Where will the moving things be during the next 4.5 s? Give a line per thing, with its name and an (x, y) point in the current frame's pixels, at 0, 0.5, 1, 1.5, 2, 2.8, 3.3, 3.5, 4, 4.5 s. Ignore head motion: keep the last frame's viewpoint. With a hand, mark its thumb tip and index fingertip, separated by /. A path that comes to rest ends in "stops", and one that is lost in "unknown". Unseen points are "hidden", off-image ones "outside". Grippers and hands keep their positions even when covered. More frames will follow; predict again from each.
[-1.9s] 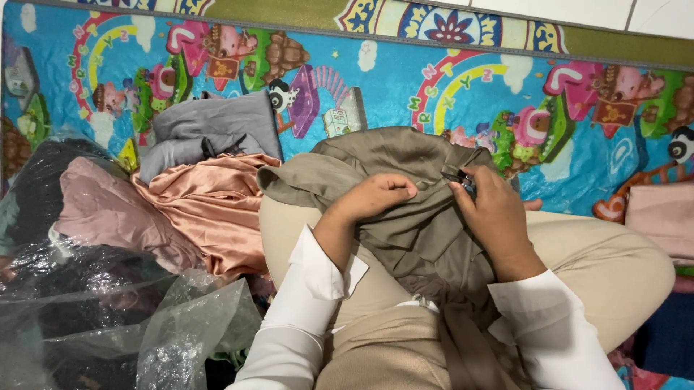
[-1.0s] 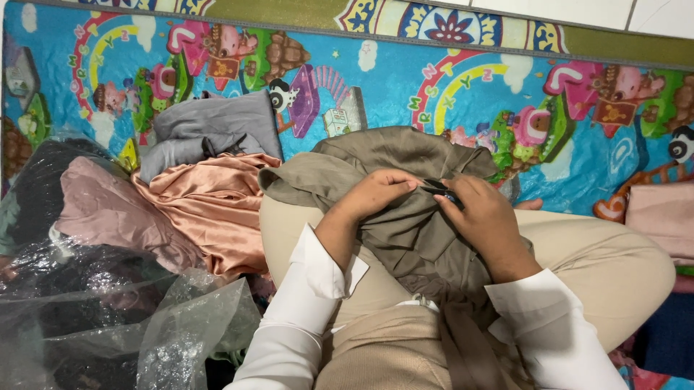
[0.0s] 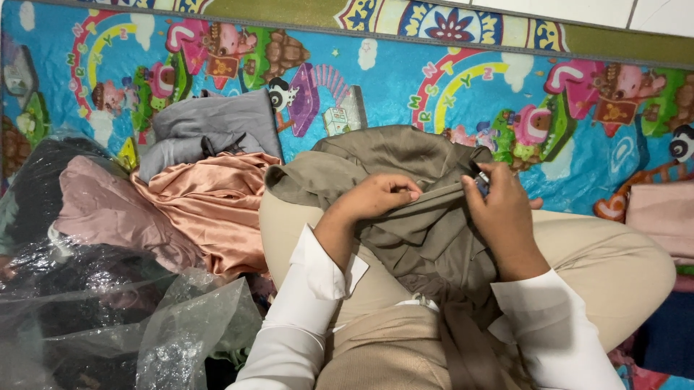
small black thread snips: (480, 183) (446, 185) (441, 188) (436, 190) (435, 191) (466, 176) (441, 187) (439, 188) (435, 189) (442, 190)
right hand: (462, 183)/(480, 171) (449, 191)/(452, 174) (444, 193)/(447, 181) (443, 195)/(445, 188) (443, 196)/(444, 190) (458, 182)/(473, 173) (443, 194)/(446, 180) (442, 195)/(443, 180) stops

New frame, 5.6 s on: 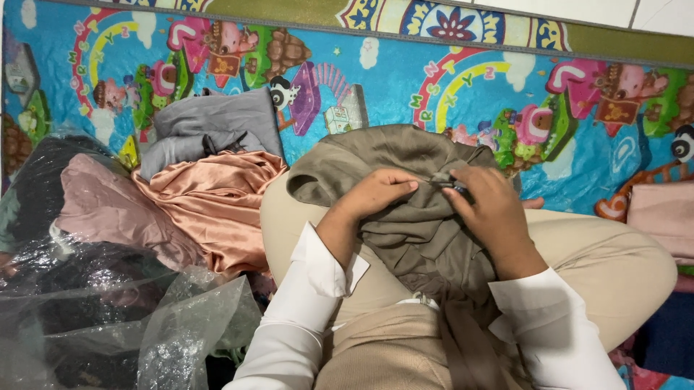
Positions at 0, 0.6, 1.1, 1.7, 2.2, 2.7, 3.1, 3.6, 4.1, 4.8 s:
small black thread snips: (454, 185) (441, 186) (439, 186) (436, 186) (449, 185) (499, 168) (479, 173) (447, 185) (443, 183) (436, 184)
right hand: (448, 189)/(453, 174) (442, 194)/(447, 181) (443, 192)/(444, 182) (441, 192)/(444, 186) (444, 196)/(452, 181) (488, 168)/(497, 159) (464, 178)/(481, 163) (443, 192)/(448, 175) (444, 190)/(447, 175) (445, 189)/(445, 181)

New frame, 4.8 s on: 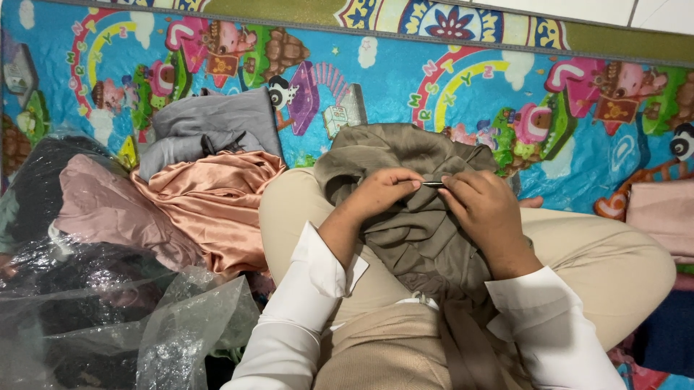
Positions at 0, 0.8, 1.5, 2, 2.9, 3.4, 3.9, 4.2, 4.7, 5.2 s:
small black thread snips: (436, 184) (445, 192) (464, 179) (443, 182) (438, 183) (459, 181) (470, 175) (443, 185) (438, 185) (437, 185)
right hand: (445, 190)/(445, 181) (437, 202)/(443, 185) (451, 183)/(463, 169) (448, 189)/(448, 175) (446, 190)/(446, 180) (448, 188)/(462, 175) (456, 180)/(469, 167) (445, 191)/(446, 177) stops

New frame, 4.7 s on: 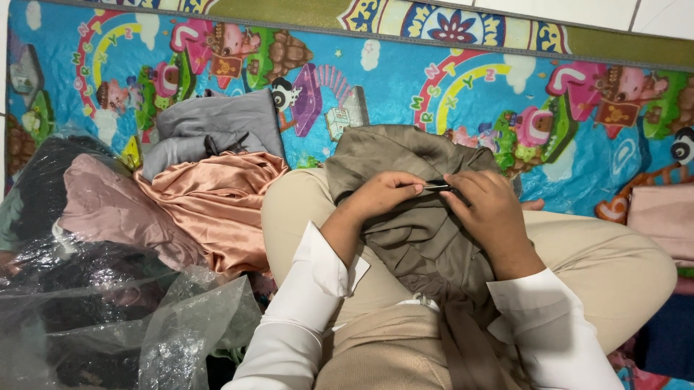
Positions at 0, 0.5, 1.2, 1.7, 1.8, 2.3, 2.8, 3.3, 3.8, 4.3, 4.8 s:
small black thread snips: (439, 186) (437, 186) (449, 190) (461, 181) (455, 182) (440, 187) (438, 185) (441, 188) (460, 178) (441, 182) (439, 182)
right hand: (446, 192)/(446, 178) (446, 191)/(446, 181) (441, 198)/(448, 183) (451, 186)/(462, 172) (449, 189)/(455, 174) (447, 194)/(445, 181) (446, 191)/(447, 183) (439, 197)/(445, 184) (453, 182)/(465, 173) (446, 189)/(447, 175) (447, 187)/(446, 178)

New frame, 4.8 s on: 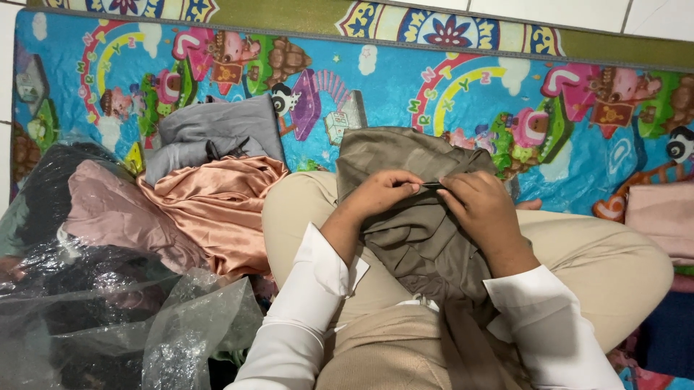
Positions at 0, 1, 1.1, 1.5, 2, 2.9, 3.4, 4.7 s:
small black thread snips: (435, 185) (463, 174) (466, 172) (460, 176) (440, 183) (433, 182) (444, 184) (439, 182)
right hand: (443, 189)/(442, 181) (455, 178)/(469, 171) (457, 177)/(471, 169) (453, 182)/(466, 172) (442, 190)/(446, 177) (441, 189)/(441, 179) (439, 192)/(443, 178) (441, 189)/(444, 174)

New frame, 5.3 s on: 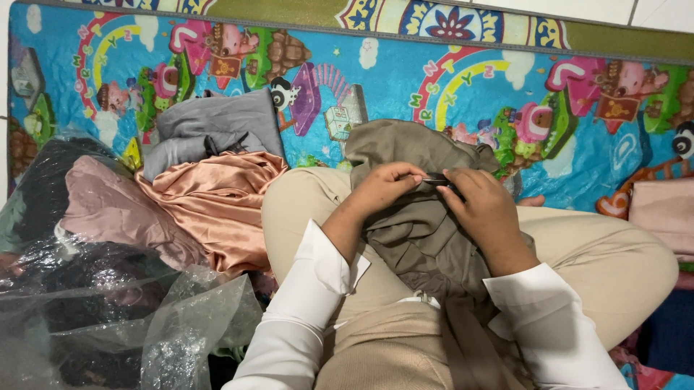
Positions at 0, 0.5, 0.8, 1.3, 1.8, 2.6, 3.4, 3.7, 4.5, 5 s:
olive-brown cloth: (421, 206) (421, 206) (420, 207) (423, 208) (424, 202) (430, 195) (427, 193) (413, 172) (428, 200) (429, 202)
small black thread snips: (439, 180) (436, 180) (445, 185) (467, 174) (491, 165) (626, 171) (527, 174) (452, 190) (489, 177) (458, 183)
left hand: (417, 181)/(426, 178) (417, 181)/(425, 181) (420, 182)/(425, 180) (418, 186)/(416, 182) (381, 156)/(380, 155) (218, 159)/(220, 138) (287, 150)/(291, 139) (440, 203)/(441, 183) (429, 187)/(431, 183) (428, 179)/(435, 177)
right hand: (442, 186)/(445, 173) (444, 186)/(445, 178) (437, 192)/(444, 178) (455, 180)/(471, 167) (477, 171)/(496, 161) (610, 173)/(638, 167) (510, 178)/(523, 163) (450, 199)/(454, 185) (475, 183)/(490, 168) (462, 189)/(465, 171)

